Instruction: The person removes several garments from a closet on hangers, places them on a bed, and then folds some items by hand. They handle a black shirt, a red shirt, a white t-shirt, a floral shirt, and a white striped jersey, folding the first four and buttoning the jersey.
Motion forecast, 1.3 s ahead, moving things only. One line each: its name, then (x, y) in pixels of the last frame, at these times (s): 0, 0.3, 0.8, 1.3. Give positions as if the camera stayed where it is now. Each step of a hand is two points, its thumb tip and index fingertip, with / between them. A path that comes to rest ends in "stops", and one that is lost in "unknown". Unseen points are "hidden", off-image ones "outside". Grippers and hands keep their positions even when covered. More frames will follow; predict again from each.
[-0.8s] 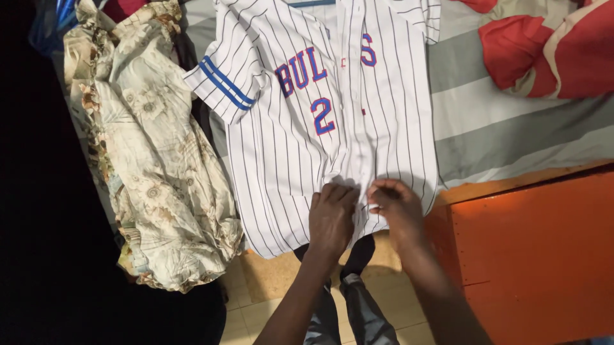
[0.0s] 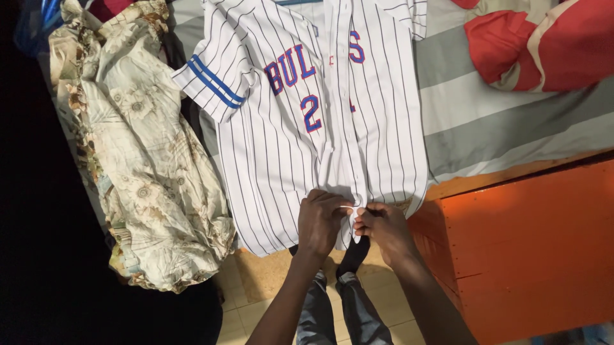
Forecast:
white pinstriped Bulls jersey: (321, 118) (318, 118) (313, 119) (306, 119)
left hand: (348, 210)/(350, 203) (347, 208)/(349, 200) (347, 208)/(350, 203) (331, 214)/(329, 205)
right hand: (359, 209)/(357, 212) (360, 204)/(360, 204) (358, 207)/(360, 205) (379, 208)/(379, 205)

